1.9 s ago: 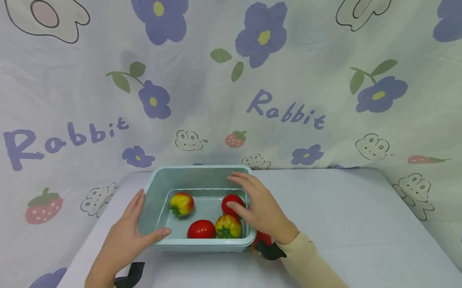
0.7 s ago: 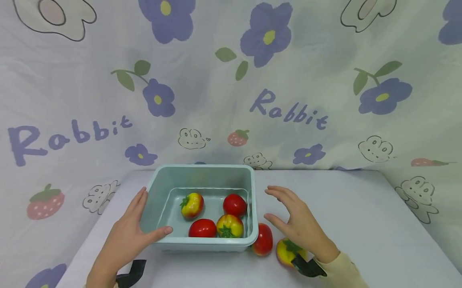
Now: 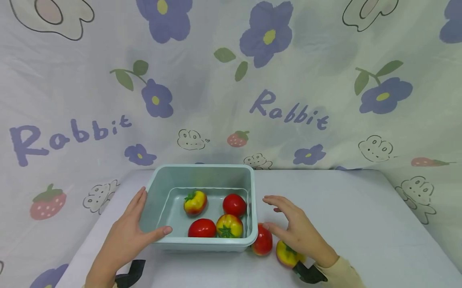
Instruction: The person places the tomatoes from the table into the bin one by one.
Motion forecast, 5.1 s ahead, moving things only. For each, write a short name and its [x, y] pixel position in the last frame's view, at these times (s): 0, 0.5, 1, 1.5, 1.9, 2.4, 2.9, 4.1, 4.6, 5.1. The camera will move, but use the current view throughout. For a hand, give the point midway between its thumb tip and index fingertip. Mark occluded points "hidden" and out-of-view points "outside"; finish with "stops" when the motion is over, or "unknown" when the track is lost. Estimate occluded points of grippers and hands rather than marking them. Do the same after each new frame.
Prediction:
red tomato with yellow top: [262, 240] [262, 240] [262, 240] [261, 240] [261, 241] [263, 238] [269, 228] [280, 209] [278, 206] [264, 202]
right hand: [255, 214] [252, 218] [249, 227] [249, 236] [248, 237] [250, 235] [257, 226] [271, 206] [270, 203] [257, 199]

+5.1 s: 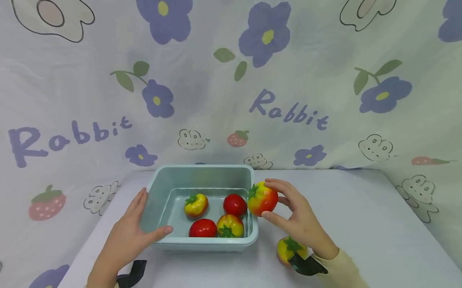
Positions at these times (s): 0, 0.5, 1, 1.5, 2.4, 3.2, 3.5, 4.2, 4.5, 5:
red tomato with yellow top: [262, 199] [247, 195] [234, 194] [224, 190] [198, 202] stops
right hand: [256, 198] [241, 194] [226, 193] [215, 193] [231, 188] [254, 201] [260, 209] [277, 232] [281, 244] [284, 252]

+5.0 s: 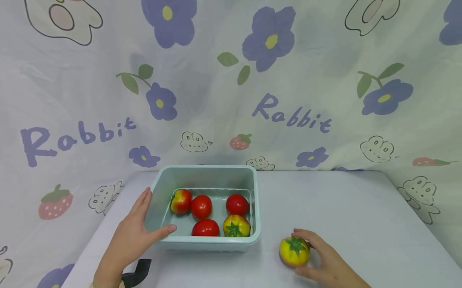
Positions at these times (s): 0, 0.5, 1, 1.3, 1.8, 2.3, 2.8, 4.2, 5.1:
yellow tomato with green stem: [295, 251] [295, 251] [293, 246] [292, 239] [290, 228] [283, 213] [270, 201] [240, 187] [218, 207]
right hand: [286, 254] [285, 255] [284, 248] [283, 242] [282, 232] [276, 215] [262, 202] [230, 191] [228, 191]

